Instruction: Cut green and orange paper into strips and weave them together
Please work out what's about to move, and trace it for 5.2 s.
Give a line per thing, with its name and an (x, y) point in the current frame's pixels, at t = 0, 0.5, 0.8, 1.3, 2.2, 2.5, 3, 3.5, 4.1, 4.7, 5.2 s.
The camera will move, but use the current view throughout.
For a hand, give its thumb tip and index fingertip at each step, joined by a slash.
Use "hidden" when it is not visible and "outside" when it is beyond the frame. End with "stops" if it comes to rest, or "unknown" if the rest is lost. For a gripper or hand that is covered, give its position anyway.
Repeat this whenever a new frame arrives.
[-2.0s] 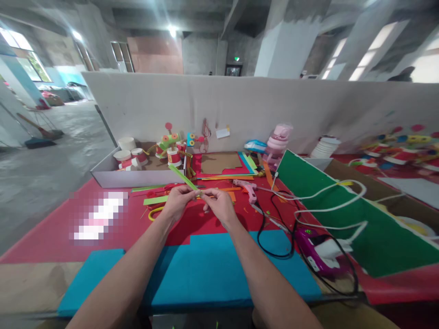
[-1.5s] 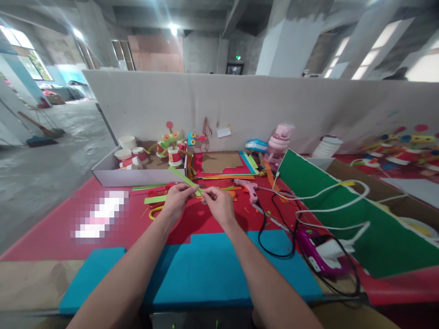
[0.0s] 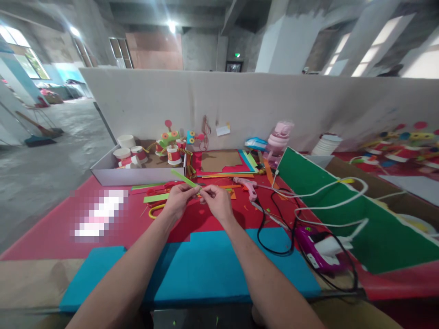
narrow folded green paper strip: (189, 182) (189, 181) (190, 183) (188, 186) (190, 187) (191, 189) (190, 188) (193, 190) (213, 164) (240, 182) (231, 180)
left hand: (202, 188)/(196, 193) (201, 188)/(196, 192) (196, 184)/(192, 190) (182, 176)/(179, 180) (186, 181)/(183, 190) (189, 184)/(184, 192) (189, 183)/(186, 190) (182, 182)/(181, 185) (190, 185)/(185, 187) (203, 197)/(197, 199) (201, 204)/(195, 206)

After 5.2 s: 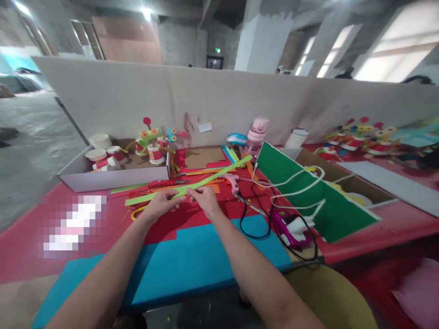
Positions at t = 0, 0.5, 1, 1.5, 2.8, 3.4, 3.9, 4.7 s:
narrow folded green paper strip: (214, 176) (207, 179) (194, 187) (191, 191) (194, 188) (179, 183) (198, 205) (196, 231)
left hand: (186, 202)/(180, 204) (181, 200)/(181, 209) (180, 204)/(181, 216) (175, 208)/(174, 220) (180, 205)/(180, 218) (167, 202)/(170, 212) (175, 191)/(182, 198) (173, 186)/(173, 195)
right hand: (186, 188)/(188, 198) (187, 187)/(191, 198) (185, 190)/(191, 199) (206, 177)/(209, 186) (197, 180)/(199, 192) (229, 168)/(219, 172) (191, 185)/(185, 196) (177, 194)/(174, 203)

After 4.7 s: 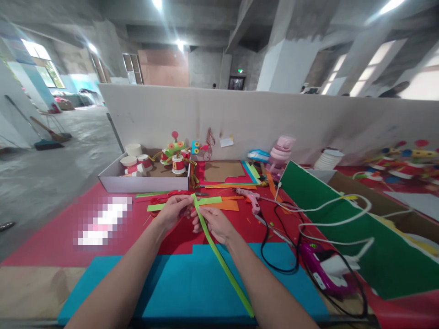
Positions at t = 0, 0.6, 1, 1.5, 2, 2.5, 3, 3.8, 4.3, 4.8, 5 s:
narrow folded green paper strip: (214, 249) (218, 260) (222, 257) (224, 257) (222, 256) (217, 244) (218, 246) (190, 212) (163, 186) (192, 193) (194, 196)
left hand: (194, 197)/(193, 206) (200, 204)/(196, 212) (199, 201)/(197, 210) (200, 202)/(198, 206) (200, 202)/(195, 206) (198, 201)/(193, 207) (199, 202)/(193, 208) (170, 184)/(167, 190) (135, 173)/(133, 177) (182, 185)/(182, 188) (189, 186)/(189, 188)
right hand: (197, 206)/(194, 215) (200, 202)/(197, 210) (201, 202)/(197, 211) (198, 205)/(196, 213) (197, 206)/(195, 212) (199, 204)/(196, 209) (199, 205)/(196, 212) (192, 215)/(194, 222) (219, 202)/(220, 209) (184, 190)/(183, 193) (192, 195)/(190, 204)

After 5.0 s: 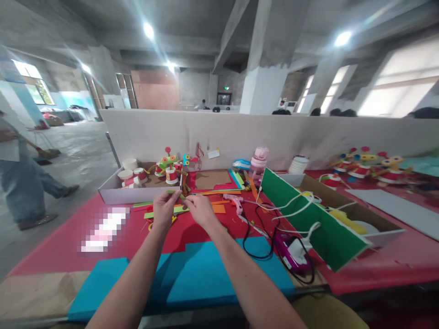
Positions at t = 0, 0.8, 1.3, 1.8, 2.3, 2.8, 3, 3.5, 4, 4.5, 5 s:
narrow folded green paper strip: (185, 201) (177, 203) (204, 201) (227, 213) (233, 202) (218, 199) (212, 201) stops
wider green paper strip: (178, 209) (178, 209) (178, 209) (178, 209) (178, 209) (185, 206) (180, 208) (192, 231) stops
left hand: (181, 192)/(181, 194) (146, 181)/(145, 183) (174, 197)/(172, 200) (191, 204)/(191, 209) (172, 205)/(171, 209) (183, 210)/(184, 210) (181, 205)/(181, 204) (188, 232)/(190, 234) (186, 237)/(186, 240) (183, 232)/(183, 236) (183, 231)/(180, 237)
right hand: (183, 200)/(182, 208) (205, 216)/(203, 226) (193, 205)/(189, 201) (197, 204)/(194, 208) (212, 204)/(213, 212) (209, 208)/(213, 211) (213, 198)/(214, 195) (199, 234)/(200, 233) (200, 235)/(201, 235) (198, 232)/(201, 234) (198, 232)/(202, 234)

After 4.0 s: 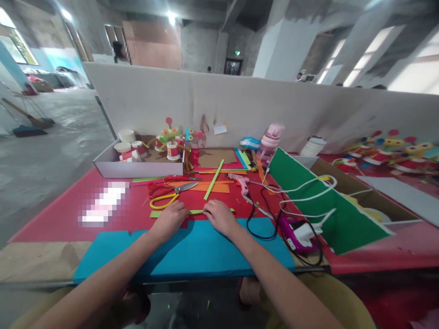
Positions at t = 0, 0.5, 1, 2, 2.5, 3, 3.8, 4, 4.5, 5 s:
wider green paper strip: (194, 212) (194, 208) (195, 206) (194, 206) (201, 206) (207, 204) stops
left hand: (188, 214)/(188, 217) (185, 209)/(185, 212) (185, 208)/(182, 213) (185, 209)/(187, 207) (195, 216)/(196, 214) (195, 218)/(201, 213) (196, 219)/(204, 213) (196, 219)/(204, 213) (194, 216)/(205, 212) (196, 220)/(204, 214)
right hand: (203, 212)/(203, 213) (201, 210)/(204, 212) (201, 209)/(204, 211) (201, 210)/(202, 208) (204, 210)/(209, 210) (219, 209)/(222, 210) (225, 211)/(228, 213) (225, 209)/(227, 212) (229, 207)/(233, 210) (199, 233)/(204, 210)

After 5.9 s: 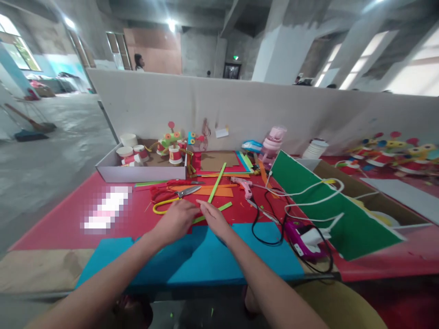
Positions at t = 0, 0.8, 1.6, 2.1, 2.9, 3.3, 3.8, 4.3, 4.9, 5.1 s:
wider green paper strip: (198, 219) (189, 217) (192, 217) (191, 217) (190, 216) (201, 214) (203, 214) (201, 214) (202, 214) (205, 214)
left hand: (193, 216)/(201, 213) (178, 221)/(181, 221) (172, 217)/(172, 222) (172, 216)/(170, 221) (173, 216)/(170, 218) (174, 216)/(170, 220) (194, 241)/(191, 216) (183, 241)/(176, 218) (188, 243)/(180, 220) (207, 233)/(202, 213)
right hand: (201, 204)/(195, 198) (191, 223)/(190, 221) (192, 215)/(196, 217) (192, 214)/(196, 215) (191, 211)/(192, 208) (183, 234)/(182, 216) (185, 240)/(180, 221) (181, 239)/(179, 221) (213, 228)/(207, 213) (215, 227)/(210, 212)

